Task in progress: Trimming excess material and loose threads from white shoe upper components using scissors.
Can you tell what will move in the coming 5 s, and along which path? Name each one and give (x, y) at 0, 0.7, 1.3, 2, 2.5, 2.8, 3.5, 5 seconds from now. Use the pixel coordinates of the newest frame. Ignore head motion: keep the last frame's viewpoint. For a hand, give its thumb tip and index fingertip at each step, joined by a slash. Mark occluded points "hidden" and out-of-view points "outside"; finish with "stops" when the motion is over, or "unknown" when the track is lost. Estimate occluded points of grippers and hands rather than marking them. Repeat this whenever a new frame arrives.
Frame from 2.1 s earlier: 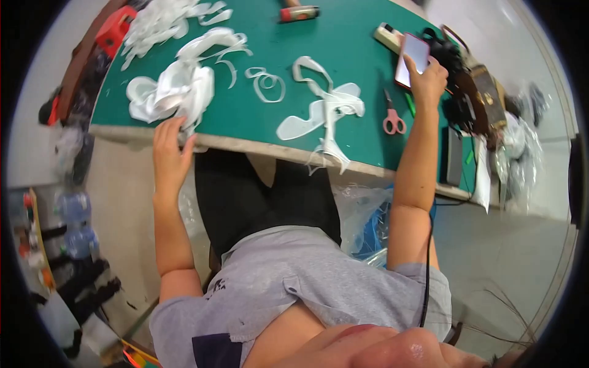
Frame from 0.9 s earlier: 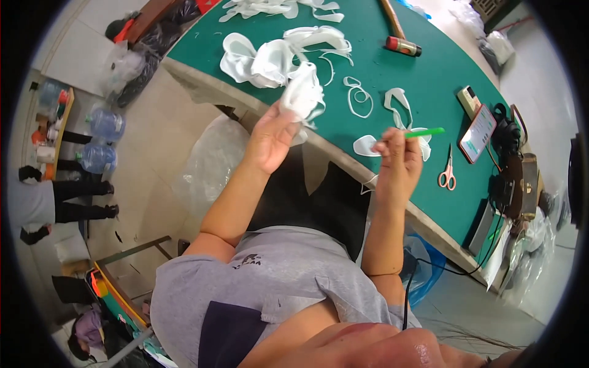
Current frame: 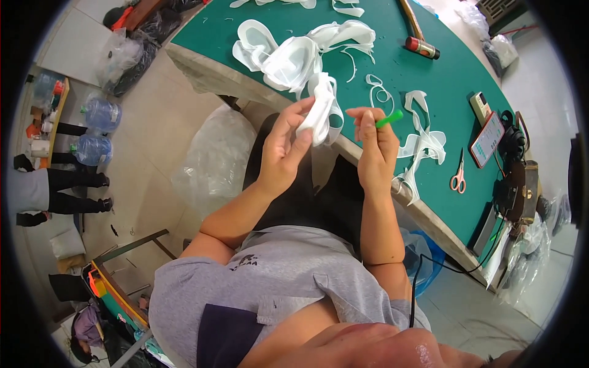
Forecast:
green-handled pick tool: (387, 121) (349, 72) (367, 69) (346, 81) (355, 66) (357, 72) (351, 81) (381, 95)
white goggle-shaped molded piece: (319, 110) (319, 118) (322, 116) (320, 118) (324, 111) (318, 117) (326, 124) (340, 119)
left hand: (311, 130)/(313, 122) (305, 139)/(304, 136) (300, 136)/(306, 129) (316, 136)/(313, 121) (324, 128)/(319, 115) (314, 119)/(316, 107) (335, 129)/(333, 122) (324, 111)/(330, 102)
right hand: (369, 116)/(357, 113) (341, 90)/(347, 84) (344, 83)/(351, 80) (336, 91)/(344, 97) (340, 74)/(345, 84) (349, 78)/(343, 88) (337, 87)/(335, 93) (367, 99)/(360, 100)

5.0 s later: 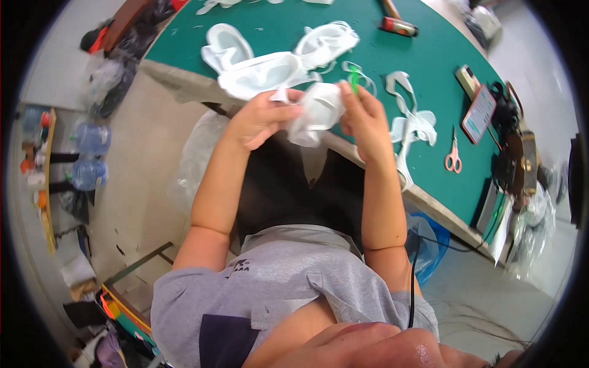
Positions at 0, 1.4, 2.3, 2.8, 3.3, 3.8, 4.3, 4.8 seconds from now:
green-handled pick tool: (354, 81) (455, 135) (344, 76) (344, 117) (331, 143) (331, 135) stops
pink-handled scissors: (454, 154) (450, 137) (339, 71) (326, 117) (321, 148) (321, 141) (320, 136) (327, 142)
white goggle-shaped molded piece: (316, 112) (292, 103) (285, 92) (284, 90) (283, 91) (288, 94) stops
left hand: (296, 107)/(303, 96) (295, 92)/(298, 84) (294, 177)/(296, 178) (283, 96)/(275, 71) (279, 92)/(278, 75) (285, 96)/(285, 79) (287, 97)/(291, 82) (292, 99)/(289, 79)
right hand: (340, 88)/(334, 89) (444, 137)/(446, 136) (313, 77)/(323, 74) (311, 122)/(319, 114) (308, 156)/(302, 159) (312, 145)/(299, 152) (311, 141)/(298, 146) (316, 148)/(306, 152)

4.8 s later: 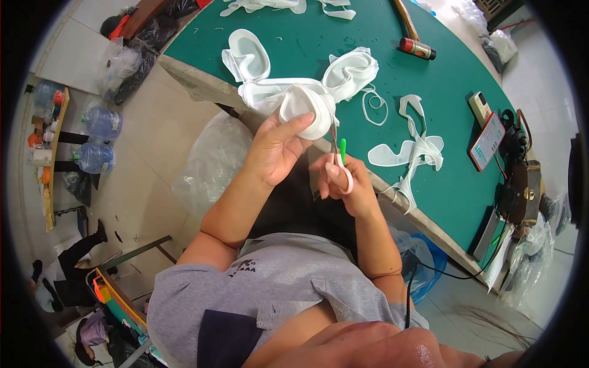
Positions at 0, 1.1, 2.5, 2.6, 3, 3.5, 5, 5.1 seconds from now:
green-handled pick tool: (342, 152) (386, 112) (339, 155) (340, 155) (341, 159) (380, 140) (422, 154) (400, 154)
pink-handled scissors: (338, 160) (378, 107) (334, 163) (333, 163) (332, 164) (369, 145) (454, 181) (454, 181)
white goggle-shaped molded piece: (307, 111) (302, 109) (306, 118) (306, 118) (306, 119) (304, 122) (341, 162) (334, 163)
left hand: (308, 114)/(307, 93) (294, 117)/(298, 91) (302, 124)/(307, 99) (302, 124)/(306, 99) (302, 125)/(305, 96) (302, 130)/(302, 99) (321, 158)/(341, 155) (322, 157)/(341, 146)
right hand: (326, 164)/(316, 167) (356, 107)/(355, 103) (323, 168)/(308, 166) (323, 169)/(308, 165) (320, 172)/(308, 167) (338, 143)/(349, 125) (411, 143)/(390, 148) (375, 146)/(368, 147)

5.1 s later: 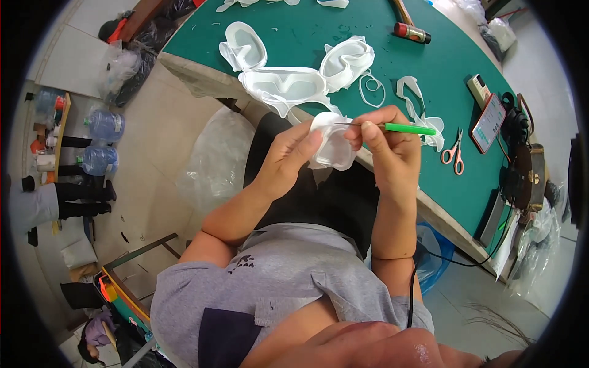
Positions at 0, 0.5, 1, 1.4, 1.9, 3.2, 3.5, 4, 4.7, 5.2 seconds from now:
green-handled pick tool: (398, 128) (391, 127) (393, 126) (433, 178) (472, 132) (469, 140) (450, 123) (459, 127) (386, 156) (411, 149)
white goggle-shaped molded piece: (332, 142) (326, 146) (327, 147) (331, 135) (291, 90) (356, 115) (364, 164) (353, 140) (338, 143) (353, 148)
left hand: (320, 135)/(339, 126) (313, 134)/(330, 123) (318, 131)/(329, 129) (302, 122)/(315, 110) (255, 102)/(260, 84) (299, 134)/(302, 115) (311, 129)/(356, 169) (336, 139)/(358, 158) (342, 132)/(346, 122) (335, 141)/(332, 136)
right hand: (371, 120)/(365, 123) (361, 126)/(356, 126) (359, 128)/(356, 126) (423, 127)/(424, 120) (466, 117)/(462, 118) (447, 110)/(441, 103) (439, 112)/(425, 102) (444, 112)/(435, 106) (355, 140)/(363, 134) (377, 129)/(393, 134)

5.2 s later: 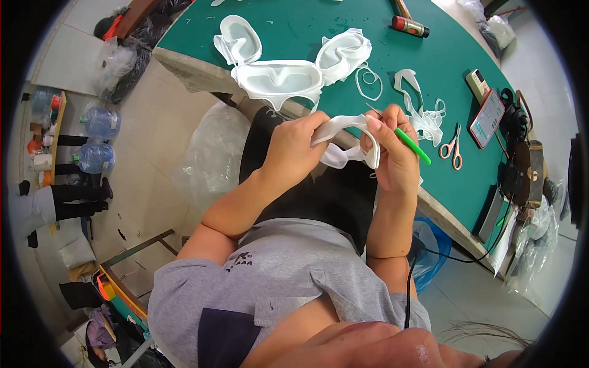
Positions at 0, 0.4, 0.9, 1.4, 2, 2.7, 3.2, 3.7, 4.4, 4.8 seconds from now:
green-handled pick tool: (409, 143) (392, 144) (412, 133) (391, 210) (404, 265) (372, 134) (342, 94) (415, 119) (366, 109) (419, 104)
white goggle-shaped molded piece: (349, 141) (333, 136) (353, 137) (353, 220) (389, 266) hidden hidden hidden hidden hidden
white goggle-shaped molded piece: (237, 40) (237, 40) (237, 40) (237, 40) (237, 40) (237, 40) (237, 40) (286, 105) (303, 123) (296, 150)
white goggle-shaped molded piece: (278, 80) (278, 80) (278, 80) (278, 80) (278, 80) (278, 80) (283, 81) (308, 68) (336, 64) (395, 84)
white goggle-shaped molded piece: (343, 55) (343, 55) (343, 55) (343, 55) (343, 55) (343, 55) (344, 50) (341, 40) (356, 47) (363, 62)
thin translucent white scrap: hidden hidden hidden (342, 136) (396, 105) (396, 105) (396, 105) hidden hidden hidden
left hand: (331, 134)/(327, 129) (341, 126)/(339, 126) (346, 149)/(346, 144) (358, 132)/(363, 116) (343, 94)/(349, 75) (261, 63)/(266, 49) (229, 77)/(243, 58) (294, 75)/(310, 44) (306, 75)/(324, 61) (275, 121)/(286, 123)
right hand: (373, 122)/(390, 127) (363, 116)/(364, 125) (384, 98)/(394, 113) (353, 224)/(378, 212) (392, 257)/(399, 262) (355, 106)/(365, 112) (337, 82)/(340, 69) (405, 77)/(386, 60) (355, 79)/(366, 74) (413, 76)/(429, 80)

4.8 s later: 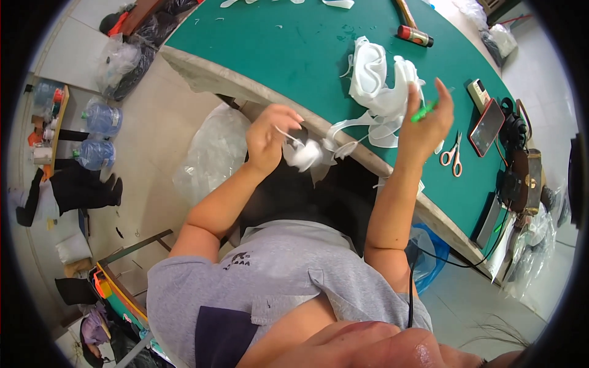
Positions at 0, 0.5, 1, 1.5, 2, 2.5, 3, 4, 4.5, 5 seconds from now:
green-handled pick tool: (423, 112) (348, 171) (421, 165) (417, 173) (416, 175) (427, 171) (417, 135) (422, 166) (397, 162) (384, 177)
white goggle-shaped molded piece: (304, 154) (306, 163) (364, 143) (364, 153) (361, 157) (313, 17) outside hidden hidden hidden
white goggle-shaped molded piece: (401, 92) (414, 118) (414, 118) (414, 118) (414, 118) (414, 118) (398, 112) (359, 119) (358, 121) (356, 113)
left hand: (286, 124)/(295, 127) (276, 65)/(296, 91) (342, 119)/(336, 67) (360, 137)/(352, 116) (360, 135)/(359, 135) outside (345, 86)/(340, 77) (333, 112)/(347, 100) (333, 114)/(343, 109) (337, 114)/(343, 108)
right hand: (418, 85)/(433, 89) (311, 165)/(334, 154) (398, 137)/(407, 142) (393, 145)/(409, 152) (387, 145)/(406, 153) (418, 137)/(418, 142) (419, 126)/(422, 108) (413, 145)/(392, 137) (364, 144)/(370, 138) (372, 133)/(374, 132)

